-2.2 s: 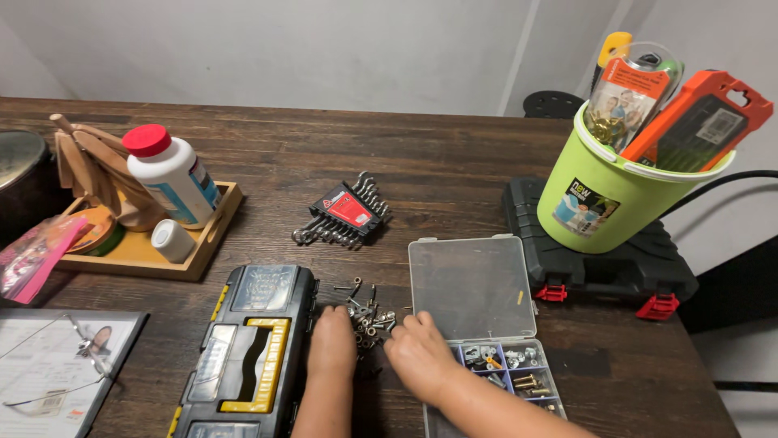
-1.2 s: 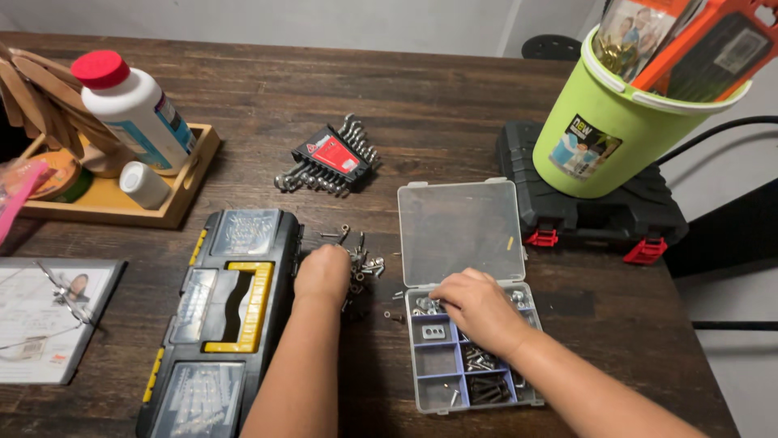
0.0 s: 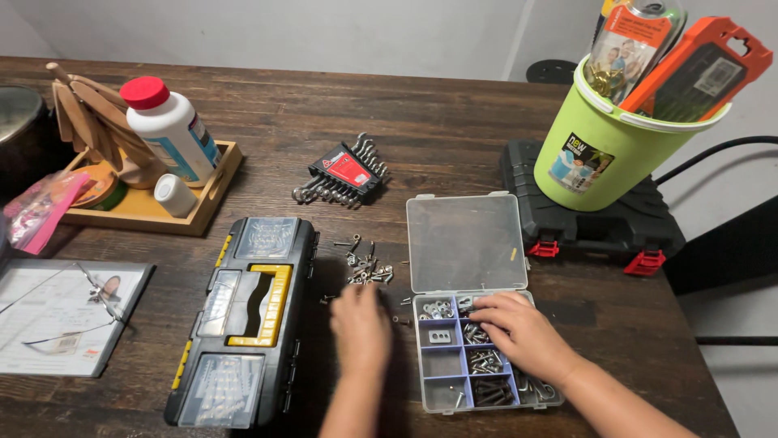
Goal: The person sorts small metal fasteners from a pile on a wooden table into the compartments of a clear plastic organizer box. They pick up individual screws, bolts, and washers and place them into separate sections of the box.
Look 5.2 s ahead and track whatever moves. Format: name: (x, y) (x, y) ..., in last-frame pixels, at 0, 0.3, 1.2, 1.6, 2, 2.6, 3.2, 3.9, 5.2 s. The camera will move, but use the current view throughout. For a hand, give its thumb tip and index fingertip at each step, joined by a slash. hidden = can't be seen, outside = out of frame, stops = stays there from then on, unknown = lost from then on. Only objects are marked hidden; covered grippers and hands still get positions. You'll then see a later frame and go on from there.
left hand: (380, 310)/(376, 284) (353, 298)/(355, 289) (389, 322)/(387, 311) (391, 319)/(399, 307) (392, 310)/(393, 300) (353, 322)/(355, 308) (355, 315)/(348, 307) (429, 329)/(422, 321) (360, 309)/(367, 298)
right hand: (483, 325)/(473, 315) (482, 332)/(473, 321) (450, 310)/(455, 306) (450, 340)/(446, 327) (464, 326)/(455, 319) (464, 322)/(455, 315) (381, 303)/(386, 291) (444, 327)/(445, 314) (426, 311)/(420, 303)

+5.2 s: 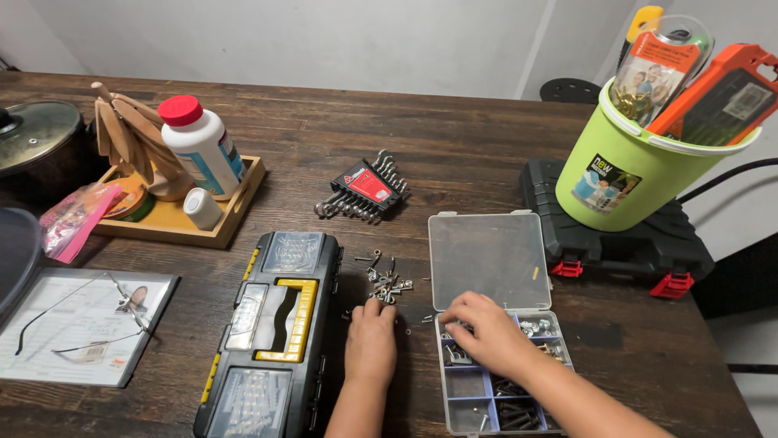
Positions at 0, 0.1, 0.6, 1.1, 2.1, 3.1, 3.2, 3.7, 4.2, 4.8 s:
left hand: (384, 326)/(391, 315) (386, 326)/(392, 322) (445, 341)/(441, 338) (362, 319)/(367, 311) (416, 338)/(409, 325) (458, 366)/(458, 350) (458, 367)/(461, 351) (389, 314)/(394, 305) (409, 337)/(423, 321) (400, 313)/(404, 291)
right hand: (452, 330)/(446, 322) (457, 332)/(451, 325) (450, 335)/(445, 333) (446, 338)/(448, 335) (415, 312)/(405, 300) (474, 351)/(471, 335) (475, 350)/(469, 333) (464, 329)/(460, 322) (480, 324)/(473, 318) (492, 325)/(486, 316)

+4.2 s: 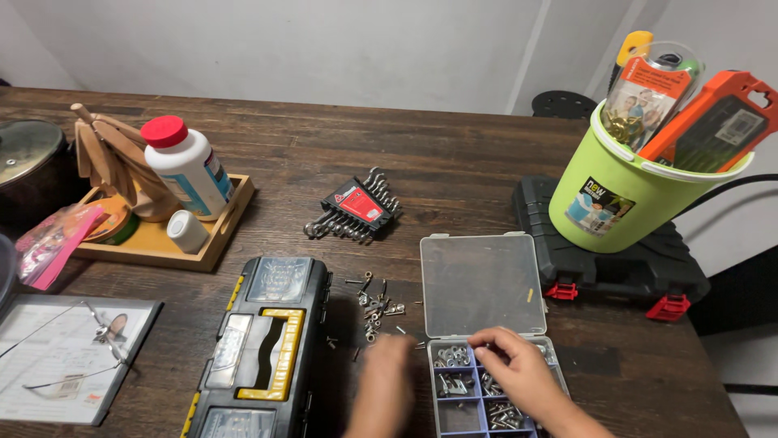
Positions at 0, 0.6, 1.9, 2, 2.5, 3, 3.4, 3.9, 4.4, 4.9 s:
small silver metal fitting: (395, 309) (395, 309) (395, 309) (395, 309) (421, 335) (451, 364) (457, 366) hidden hidden hidden
long silver bolt: hidden hidden hidden hidden hidden hidden hidden (438, 340) (455, 396) (454, 414)
left hand: (402, 366)/(417, 349) (392, 341)/(396, 317) (383, 332)/(386, 310) (370, 320)/(378, 297) (373, 315)/(378, 308) (440, 359)/(444, 354) (448, 361)/(451, 356) (431, 340)/(434, 333) (444, 390)/(442, 385) (448, 422)/(453, 415)
right hand: (477, 353)/(469, 346) (489, 353)/(483, 343) (474, 356)/(468, 345) (469, 358)/(463, 350) (454, 361)/(454, 357) (462, 371)/(454, 356) (463, 362)/(457, 351) (459, 350)/(455, 340) (490, 380)/(482, 373) (524, 379)/(515, 371)

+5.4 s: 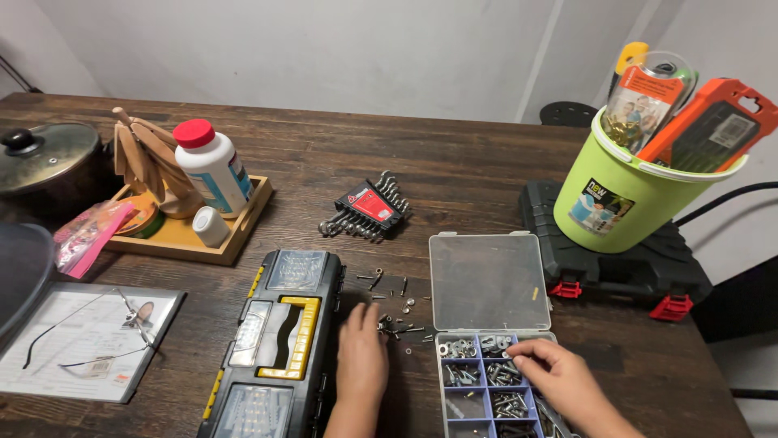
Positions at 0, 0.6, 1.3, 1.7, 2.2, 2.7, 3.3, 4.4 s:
left hand: (379, 338)/(374, 302) (390, 338)/(389, 330) (407, 358)/(405, 346) (450, 383)/(438, 376) (382, 349)/(380, 332) (373, 344)/(379, 339) (442, 385)/(446, 378) (478, 411)/(472, 407)
right hand: (516, 361)/(510, 353) (477, 366)/(469, 358) (462, 410)/(464, 400) (463, 392)/(459, 383) (464, 380)/(467, 372) (467, 429)/(461, 416) (471, 396)/(461, 378) (467, 351)/(467, 345)

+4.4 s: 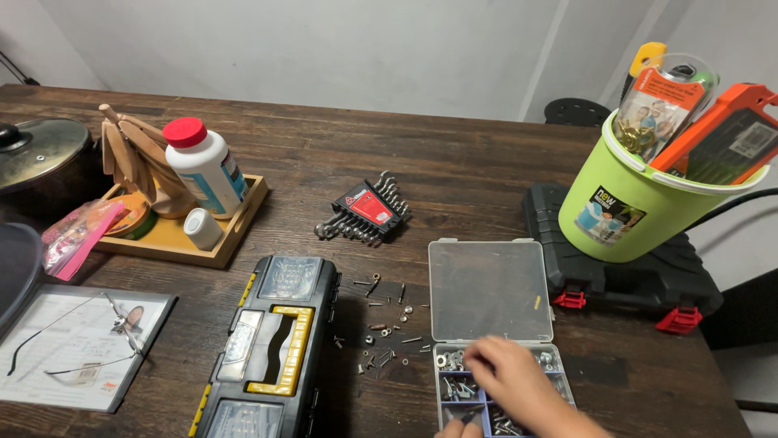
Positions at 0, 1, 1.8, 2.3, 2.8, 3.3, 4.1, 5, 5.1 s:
thin silver screw: hidden hidden hidden hidden (479, 372) (478, 380) (475, 394) hidden hidden
left hand: (479, 425)/(473, 420) (376, 347)/(381, 340) (378, 336)/(380, 327) (454, 361)/(447, 352) (443, 353)/(440, 348) (457, 404)/(455, 391) (471, 414)/(464, 405) (399, 344)/(400, 318) (397, 342)/(402, 327)
right hand: (471, 367)/(470, 361) (474, 365)/(466, 358) (478, 377)/(465, 361) (484, 360)/(472, 343) (494, 372)/(488, 371) (480, 386)/(478, 382) (491, 392)/(482, 384) (510, 371)/(500, 364) (509, 371)/(500, 364)

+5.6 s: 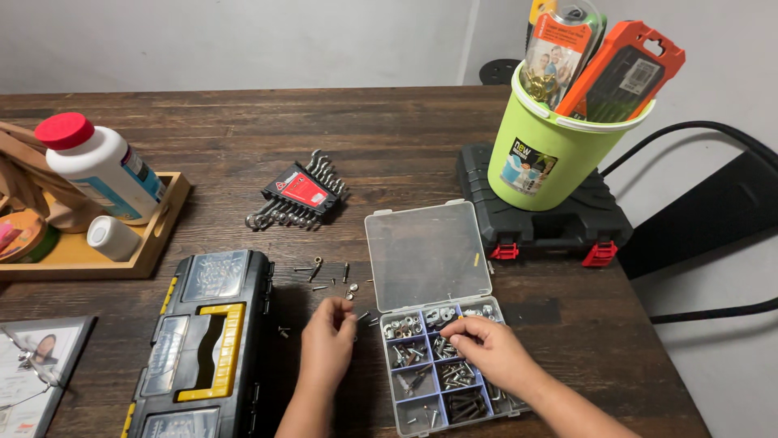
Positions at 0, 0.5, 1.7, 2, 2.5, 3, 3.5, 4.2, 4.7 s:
left hand: (358, 317)/(354, 309) (416, 324)/(407, 320) (336, 340)/(345, 335) (339, 335)/(341, 329) (385, 336)/(384, 328) (392, 341)/(387, 321) (353, 342)/(353, 341) (426, 405)/(420, 394) (351, 306)/(311, 273)
right hand: (452, 340)/(444, 337) (452, 339)/(443, 335) (459, 346)/(449, 341) (450, 348)/(441, 342) (463, 325)/(454, 320) (479, 325)/(470, 318) (469, 328)/(460, 323) (465, 332)/(457, 328) (439, 330)/(432, 327)

